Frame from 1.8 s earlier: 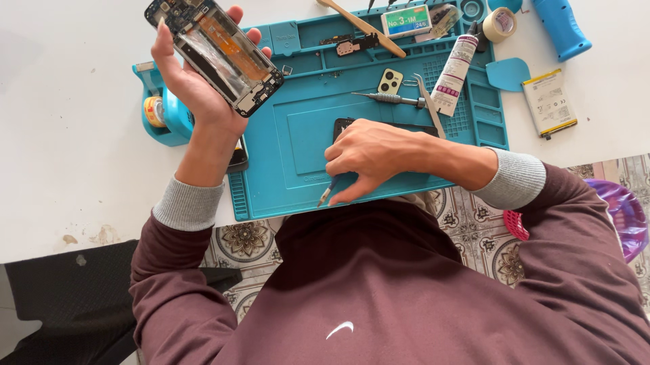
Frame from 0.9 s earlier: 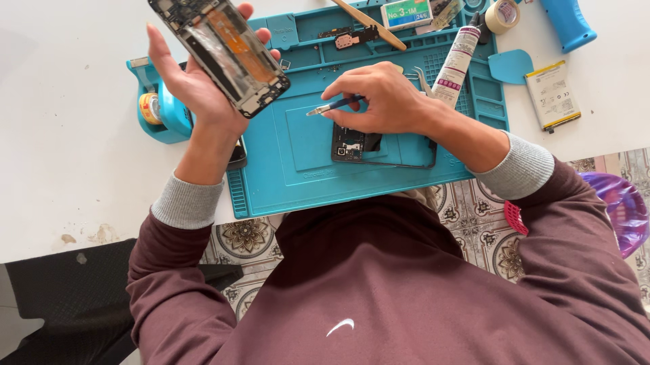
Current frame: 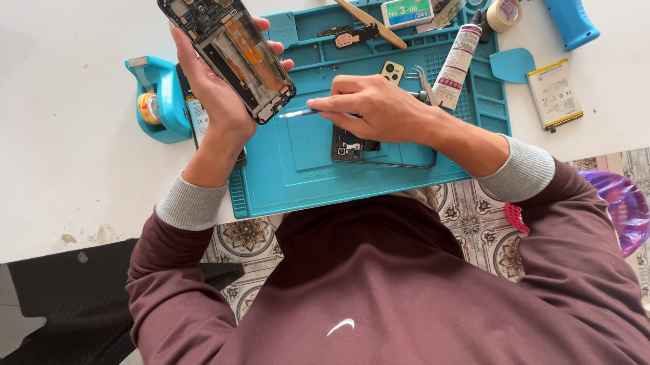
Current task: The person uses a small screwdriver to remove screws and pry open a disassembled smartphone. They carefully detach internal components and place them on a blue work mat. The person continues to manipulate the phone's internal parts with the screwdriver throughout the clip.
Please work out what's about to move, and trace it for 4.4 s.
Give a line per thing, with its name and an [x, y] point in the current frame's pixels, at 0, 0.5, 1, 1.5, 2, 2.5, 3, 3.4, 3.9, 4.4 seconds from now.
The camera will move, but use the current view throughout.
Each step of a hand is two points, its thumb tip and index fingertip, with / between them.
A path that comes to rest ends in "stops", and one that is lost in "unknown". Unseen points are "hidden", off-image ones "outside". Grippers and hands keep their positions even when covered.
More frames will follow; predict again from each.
opened smartphone with exposed internals: [230, 55] [235, 56] [244, 59] [242, 59] [234, 61] [228, 56] [236, 58] [238, 60] [240, 59] [250, 63]
thin blue pry tool with metal tip: [323, 108] [324, 110] [326, 113] [326, 113] [323, 121] [327, 105] [372, 45] [352, 67] [363, 57] [385, 23]
small black and gold circuit board: hidden hidden hidden hidden hidden [330, 73] [330, 73] [330, 74] [344, 66] [360, 58]
left hand: [168, 41]/[246, 20] [174, 39]/[251, 23] [187, 39]/[264, 30] [189, 41]/[262, 33] [188, 49]/[244, 40] [170, 43]/[235, 22] [177, 38]/[250, 26] [183, 38]/[258, 30] [183, 37]/[258, 30] [201, 39]/[270, 37]
right hand: [325, 118]/[308, 106] [323, 120]/[307, 108] [323, 121]/[308, 111] [326, 121]/[310, 110] [334, 130]/[314, 110] [328, 109]/[320, 97] [351, 61]/[355, 52] [346, 78]/[351, 64] [350, 59]/[356, 55] [376, 29]/[386, 43]

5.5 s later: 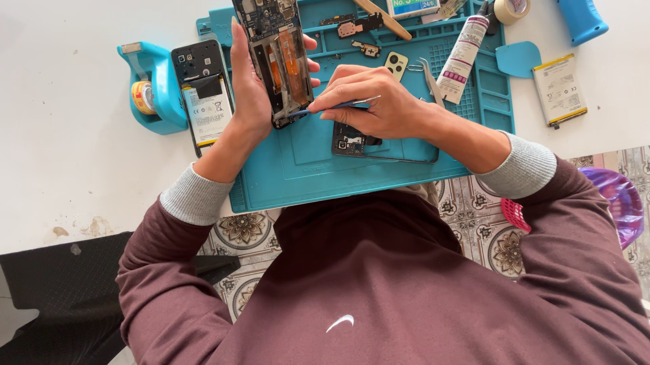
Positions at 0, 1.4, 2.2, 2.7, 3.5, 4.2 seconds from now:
opened smartphone with exposed internals: [276, 59] [294, 65] [262, 56] [280, 65] [263, 59] [213, 33]
thin blue pry tool with metal tip: [333, 105] [333, 98] [356, 57] [353, 57] [329, 56] [310, 56]
left hand: [229, 25]/[303, 37] [262, 57]/[310, 48] [203, 16]/[287, 25] [236, 18]/[309, 43] [207, 12]/[281, 34] [128, 7]/outside
right hand: [326, 119]/[313, 108] [319, 112]/[311, 107] [340, 64]/[344, 66] [339, 66]/[346, 70] [415, 4]/[395, 13] [306, 49]/[278, 44]

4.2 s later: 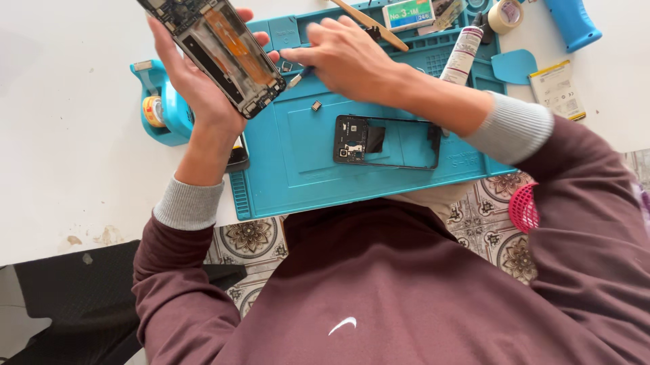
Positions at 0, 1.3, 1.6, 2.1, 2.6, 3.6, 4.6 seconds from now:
opened smartphone with exposed internals: [218, 51] [307, 97] [316, 111] [315, 112] [317, 114] [277, 162] [310, 119]
thin blue pry tool with metal tip: [310, 69] [392, 30] [402, 34] [403, 24] [401, 42] [392, 58] [401, 63]
tiny phone component: hidden [364, 25] [353, 53] [345, 47] [346, 54] [339, 66] [345, 67]
left hand: [141, 31]/[224, 8] [269, 51]/[320, 28] [279, 59]/[338, 54] [277, 60]/[337, 59] [283, 64]/[340, 67] [268, 113]/[311, 164] [295, 71]/[341, 99]
right hand: [306, 63]/[280, 59] [365, 30]/[369, 31] [362, 49]/[363, 50] [357, 50]/[348, 42] [352, 57]/[352, 52] [347, 66]/[343, 59] [352, 70]/[348, 58]

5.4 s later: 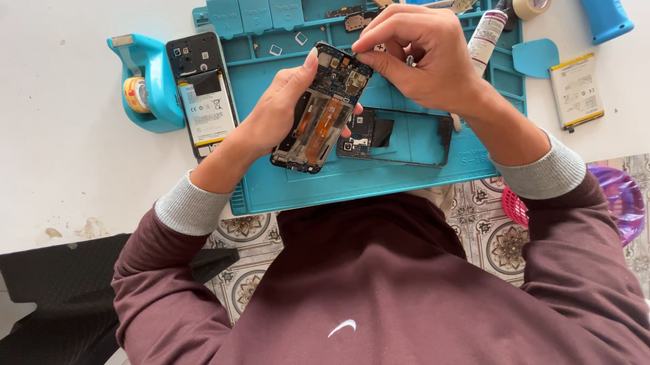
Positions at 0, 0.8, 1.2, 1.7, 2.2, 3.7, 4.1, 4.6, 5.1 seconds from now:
thin blue pry tool with metal tip: [412, 59] [399, 65] [376, 89] [373, 84] [375, 75] [372, 80] [367, 92] [372, 87] [375, 86]
left hand: [308, 54]/[351, 88] [307, 55]/[351, 78] [306, 53]/[348, 78] [307, 54]/[349, 77] [307, 53]/[352, 75] [298, 49]/[345, 72] [293, 44]/[344, 64] [289, 47]/[344, 64] [282, 43]/[343, 58]
right hand: [362, 55]/[361, 51] [361, 57]/[361, 50] [354, 63]/[357, 54] [357, 60]/[364, 53] [359, 56]/[365, 49] [351, 61]/[351, 47] [359, 65]/[351, 45] [356, 62]/[351, 49] [356, 67]/[346, 44]

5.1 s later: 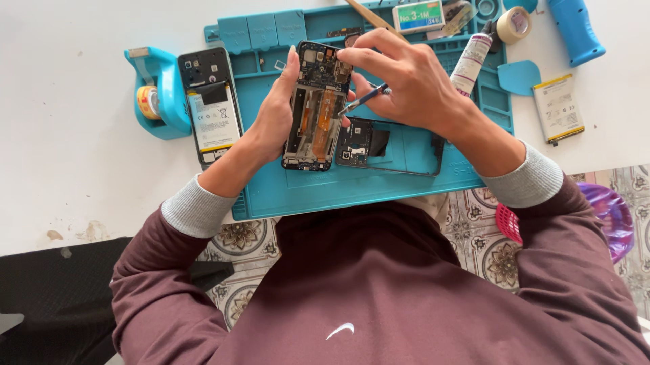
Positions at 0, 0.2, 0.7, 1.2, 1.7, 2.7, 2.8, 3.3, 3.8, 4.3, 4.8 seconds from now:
opened smartphone with exposed internals: [317, 107] [314, 107] [313, 102] [313, 102] [305, 102] [312, 111] [313, 113] [314, 119] [297, 100] [291, 93] [300, 86]
thin blue pry tool with metal tip: [372, 95] [386, 94] [388, 100] [390, 107] [392, 113] [378, 97] [378, 97] [367, 110] [376, 70] [369, 48] [366, 57]
left hand: [289, 55]/[343, 71] [280, 51]/[343, 70] [280, 45]/[341, 63] [281, 46]/[340, 65] [255, 46]/[328, 56] [271, 48]/[328, 29] [275, 50]/[332, 37] [289, 57]/[331, 48] [247, 32]/[311, 20] [264, 33]/[288, 28] [294, 53]/[289, 34]
right hand: [355, 79]/[346, 57] [360, 91]/[358, 62] outside outside [353, 104]/[350, 41] [342, 105]/[331, 37] [342, 104]/[331, 43] [336, 118]/[329, 53] [348, 98]/[355, 10] [354, 59]/[349, 39] [356, 66]/[351, 54]

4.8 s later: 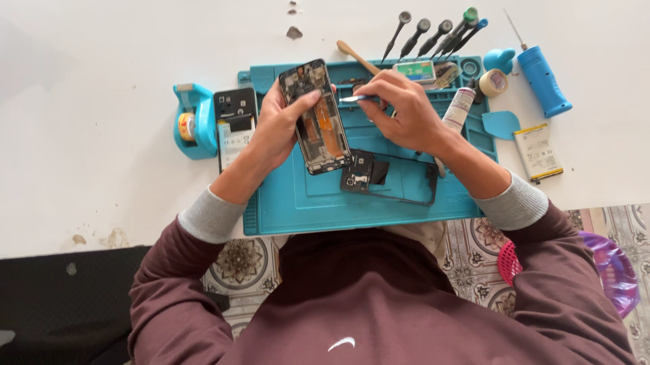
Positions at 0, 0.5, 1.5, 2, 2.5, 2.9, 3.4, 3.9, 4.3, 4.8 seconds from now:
opened smartphone with exposed internals: [315, 118] [336, 138] [322, 138] [321, 137] [323, 136] [327, 135] [331, 135] [330, 134] [326, 135] [318, 132]
thin blue pry tool with metal tip: [370, 97] [359, 120] [368, 104] [365, 107] stops
left hand: [313, 92]/[310, 78] [315, 91]/[336, 76] [288, 85]/[338, 80] [290, 83]/[337, 77] [291, 85]/[337, 75] [294, 85]/[339, 77] [329, 98]/[342, 78] [330, 97]/[342, 80] [308, 87]/[335, 75] [312, 87]/[324, 82]
right hand: [361, 104]/[358, 94] [348, 131]/[339, 110] [354, 110]/[355, 103] [352, 114]/[356, 106] stops

